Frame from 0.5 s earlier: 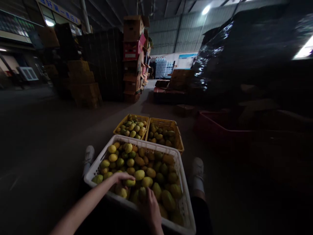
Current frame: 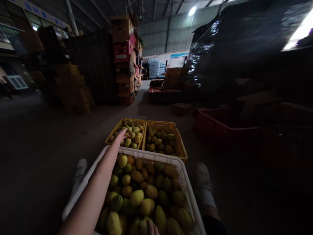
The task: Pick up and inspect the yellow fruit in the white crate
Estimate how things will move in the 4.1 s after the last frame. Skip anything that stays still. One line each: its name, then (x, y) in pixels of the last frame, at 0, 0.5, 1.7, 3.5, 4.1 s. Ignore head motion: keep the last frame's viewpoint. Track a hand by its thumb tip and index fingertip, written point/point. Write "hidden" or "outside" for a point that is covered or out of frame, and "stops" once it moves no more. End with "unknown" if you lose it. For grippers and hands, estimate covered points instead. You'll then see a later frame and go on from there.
mottled green fruit: (140, 226) (141, 224) (142, 234) stops
left hand: (127, 130)/(127, 130) (116, 195)/(118, 195) (110, 207)/(113, 206) (115, 216)/(112, 204) (118, 221)/(119, 203)

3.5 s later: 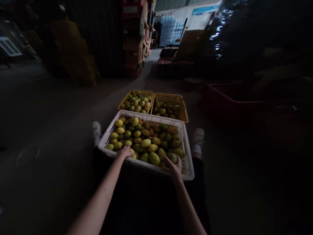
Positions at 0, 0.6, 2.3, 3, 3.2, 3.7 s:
large yellow-green fruit: (132, 155) (134, 154) (141, 150) (144, 152) (144, 152) (141, 152)
left hand: (133, 154)/(130, 149) (136, 156)/(135, 148) (138, 144)/(143, 142) (140, 146)/(145, 144) (140, 146)/(147, 144) (140, 148)/(144, 145)

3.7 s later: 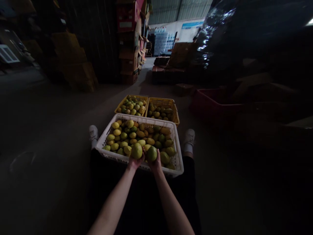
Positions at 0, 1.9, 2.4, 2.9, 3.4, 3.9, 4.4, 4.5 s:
large yellow-green fruit: (136, 151) (137, 148) (136, 148) (135, 147) (137, 148) (134, 147) (135, 145) (135, 144)
left hand: (135, 148)/(139, 145) (132, 144)/(136, 143) stops

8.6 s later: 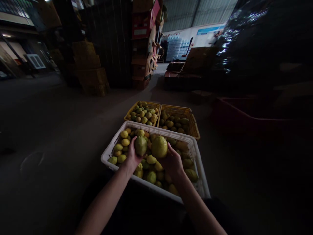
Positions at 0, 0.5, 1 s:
large yellow-green fruit: (159, 147) (161, 150) (162, 154)
left hand: (135, 137)/(140, 138) (137, 142)/(142, 140) (140, 140)/(144, 143)

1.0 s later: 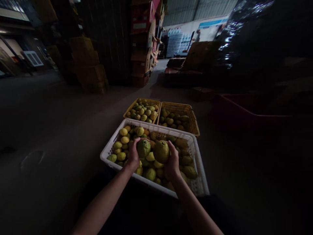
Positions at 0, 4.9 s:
right hand: (166, 142)/(162, 143) (182, 134)/(181, 133)

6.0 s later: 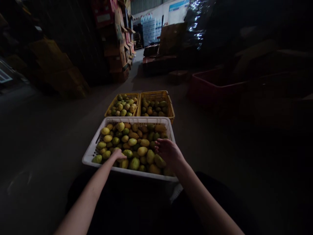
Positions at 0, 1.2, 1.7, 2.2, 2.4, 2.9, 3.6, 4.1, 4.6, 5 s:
bumpy yellow fruit: hidden (153, 144) (158, 140) (143, 132) (137, 131) (140, 127) (151, 129) (148, 127) (142, 127) (141, 128)
large round yellow fruit: (124, 163) hidden (124, 164) (120, 131) (117, 128) (122, 125) (125, 128) (124, 128) stops
right hand: (160, 141)/(160, 138) (152, 137)/(153, 138) (159, 133)/(159, 134) (144, 124)/(143, 127) (139, 122)/(137, 124) (144, 123)/(139, 123) (154, 120)/(152, 120) (150, 119)/(148, 118) (146, 119)/(146, 115) (143, 120)/(143, 114)

